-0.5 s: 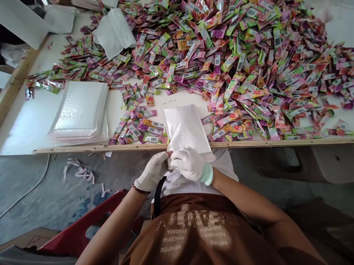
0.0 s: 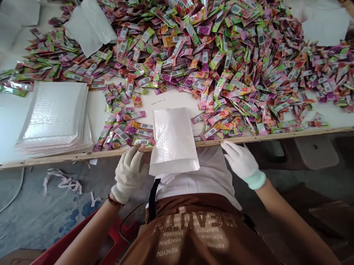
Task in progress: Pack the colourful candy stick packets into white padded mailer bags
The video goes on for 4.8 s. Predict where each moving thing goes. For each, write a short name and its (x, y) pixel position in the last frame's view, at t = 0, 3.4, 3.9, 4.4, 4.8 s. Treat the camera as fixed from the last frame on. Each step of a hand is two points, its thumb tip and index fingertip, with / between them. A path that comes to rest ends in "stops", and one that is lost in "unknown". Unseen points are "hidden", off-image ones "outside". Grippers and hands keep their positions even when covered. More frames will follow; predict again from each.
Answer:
right hand: (224, 154)/(217, 147) (204, 55)/(205, 44) (184, 112)/(182, 94) (221, 106)/(228, 92) (223, 113)/(220, 107)

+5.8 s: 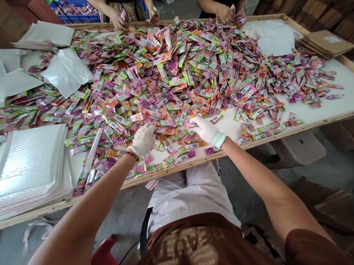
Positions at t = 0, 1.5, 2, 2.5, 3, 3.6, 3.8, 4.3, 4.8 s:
bunch of colourful candy stick packets: hidden (157, 122) (169, 145) (178, 150) (177, 150) (159, 144) (171, 135) (166, 143) (175, 150)
small bunch of pink candy stick packets: (191, 125) (179, 134) (192, 130) (197, 132) (188, 135) (207, 126) (195, 124) (192, 132) (186, 140)
left hand: (153, 134)/(155, 131) (159, 127)/(159, 123) (175, 152)/(170, 150) (181, 154)/(180, 149) (179, 152)/(176, 148) (159, 148)/(162, 139) (170, 141)/(169, 136) (173, 147)/(171, 144) (174, 155)/(172, 150)
right hand: (192, 128)/(189, 123) (182, 135)/(177, 132) (188, 134)/(187, 126) (196, 136)/(192, 131) (190, 136)/(184, 134) (199, 130)/(199, 128) (192, 128)/(195, 122) (193, 134)/(186, 128) (192, 139)/(184, 139)

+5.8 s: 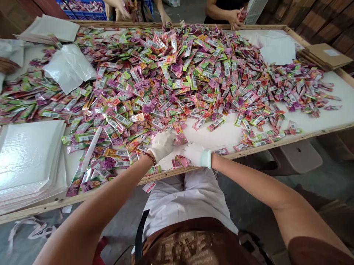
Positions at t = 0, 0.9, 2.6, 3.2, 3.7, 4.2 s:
white padded mailer bag: (30, 155) (30, 155) (30, 155) (30, 155) (17, 164) (103, 131)
bunch of colourful candy stick packets: (173, 138) (153, 152) (138, 157) (165, 154) (172, 152) (178, 153)
small bunch of pink candy stick packets: (181, 160) (194, 142) (182, 152) hidden hidden hidden
left hand: (176, 144)/(173, 141) (155, 155)/(152, 151) (142, 151)/(139, 149) (160, 151)/(164, 154) (45, 175)/(54, 164) (109, 156)/(113, 150)
right hand: (188, 159)/(184, 155) (194, 147)/(192, 140) (187, 153)/(188, 150) (156, 168)/(162, 139) (166, 157)/(169, 155) (172, 156)/(175, 147)

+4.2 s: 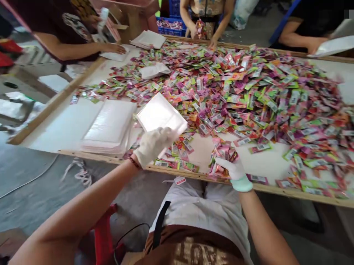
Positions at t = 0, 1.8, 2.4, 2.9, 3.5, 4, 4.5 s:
white padded mailer bag: (161, 118) (193, 135) (187, 139) (228, 138) (262, 128) (231, 175) (229, 177)
bunch of colourful candy stick packets: (222, 158) (219, 161) (218, 142) (239, 114) (248, 128) hidden hidden
left hand: (165, 138)/(167, 134) (219, 152)/(221, 149) (210, 137)/(208, 141) (228, 112)/(221, 118) (249, 107)/(238, 117) (209, 188)/(199, 198) (205, 189)/(201, 194)
right hand: (216, 159)/(220, 152) (213, 148)/(214, 149) (234, 131)/(226, 134) unknown

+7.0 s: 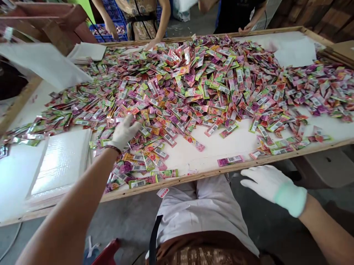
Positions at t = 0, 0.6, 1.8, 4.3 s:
white padded mailer bag: (49, 65) (77, 74) (77, 74) hidden
left hand: (145, 120)/(138, 116) (170, 158)/(165, 142) (154, 137)/(156, 128) (156, 115)/(157, 114)
right hand: (243, 181)/(243, 179) (204, 142)/(202, 134) (166, 141)/(167, 136) (205, 137)/(202, 134)

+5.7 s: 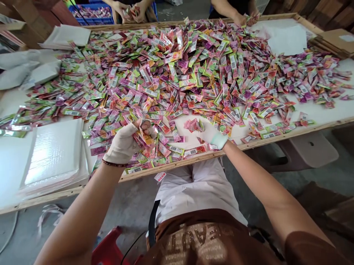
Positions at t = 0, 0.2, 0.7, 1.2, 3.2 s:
bunch of colourful candy stick packets: (141, 132) (143, 127) (146, 140) (139, 154) (121, 122)
small bunch of pink and green candy stick packets: (194, 126) (182, 123) (179, 128) (193, 123) (180, 125)
left hand: (140, 121)/(143, 129) (153, 135)/(148, 133) (150, 148)/(144, 147) (139, 144)/(141, 143) (135, 125)/(132, 126)
right hand: (191, 131)/(189, 125) (178, 129)/(180, 124) (176, 132)/(181, 130) (186, 132)/(185, 126) (177, 126)/(179, 124)

